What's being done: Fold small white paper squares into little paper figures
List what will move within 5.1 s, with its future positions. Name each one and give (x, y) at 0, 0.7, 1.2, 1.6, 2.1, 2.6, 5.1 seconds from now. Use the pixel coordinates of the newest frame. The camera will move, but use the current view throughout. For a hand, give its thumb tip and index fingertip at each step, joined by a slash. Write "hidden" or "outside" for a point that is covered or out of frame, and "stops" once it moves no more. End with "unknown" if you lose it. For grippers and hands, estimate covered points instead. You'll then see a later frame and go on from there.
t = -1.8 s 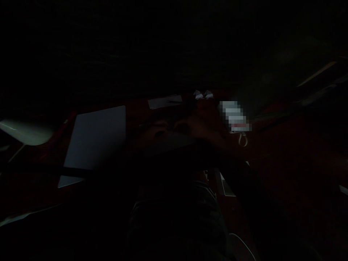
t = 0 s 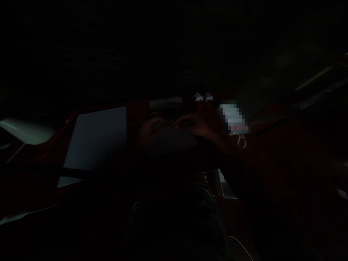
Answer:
small white folded paper square: (167, 125) (169, 127) (170, 126) (169, 126) (171, 127) (173, 132) (176, 134)
left hand: (164, 126)/(167, 124) (166, 124)/(167, 123) (166, 122)/(164, 120) (167, 124)/(164, 118) (161, 121)/(160, 118) (167, 130)/(173, 130) (166, 136)/(174, 137)
right hand: (174, 127)/(172, 126) (171, 134)/(170, 131) (173, 123)/(172, 124) (173, 130)/(174, 129) (175, 124)/(176, 121) (177, 127)/(176, 127) (179, 135)/(175, 135)

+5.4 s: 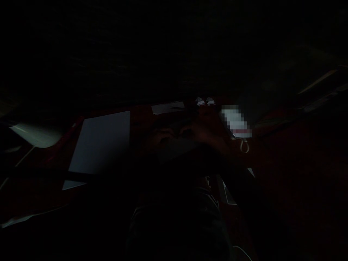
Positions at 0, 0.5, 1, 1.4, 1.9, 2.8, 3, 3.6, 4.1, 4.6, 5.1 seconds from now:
right hand: (182, 136)/(177, 139) (179, 135)/(175, 136) (179, 135)/(175, 136) (180, 136)/(175, 137) (180, 135)/(174, 136) (179, 134)/(177, 136) (179, 135)/(177, 136) (178, 133)/(174, 131) (179, 133)/(173, 130) (178, 133)/(173, 135) (177, 133)/(175, 136)

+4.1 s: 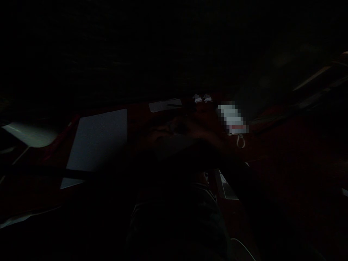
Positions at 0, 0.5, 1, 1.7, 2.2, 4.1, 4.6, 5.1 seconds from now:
left hand: (162, 138)/(173, 137) (163, 138)/(175, 137) (164, 138)/(173, 138) (162, 139)/(174, 136) (164, 139)/(175, 137) (173, 142)/(176, 135) stops
right hand: (176, 131)/(171, 127) (175, 131)/(171, 133) (175, 130)/(173, 133) (176, 130)/(174, 133) (175, 130)/(173, 131) (178, 129)/(170, 119) stops

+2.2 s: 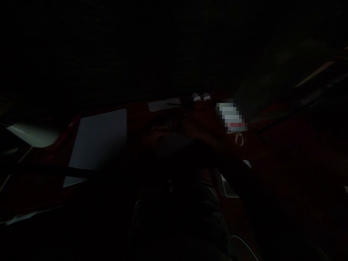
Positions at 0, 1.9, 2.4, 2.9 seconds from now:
left hand: (163, 138)/(175, 136) (172, 141)/(175, 134) stops
right hand: (174, 129)/(173, 130) (177, 127)/(169, 118) stops

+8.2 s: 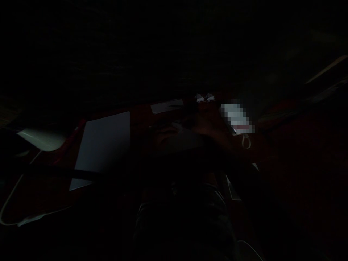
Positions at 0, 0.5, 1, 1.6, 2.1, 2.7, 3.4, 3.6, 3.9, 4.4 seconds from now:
right hand: (185, 126)/(180, 126) (182, 126)/(181, 125) (182, 128)/(177, 128) (181, 129)/(177, 131) stops

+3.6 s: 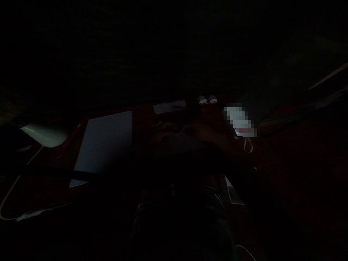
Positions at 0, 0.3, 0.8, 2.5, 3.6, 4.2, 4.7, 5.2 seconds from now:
right hand: (185, 131)/(179, 134) (186, 132)/(178, 135) (188, 130)/(179, 133) (190, 133)/(180, 134) (190, 128)/(183, 127) (190, 129)/(180, 131) stops

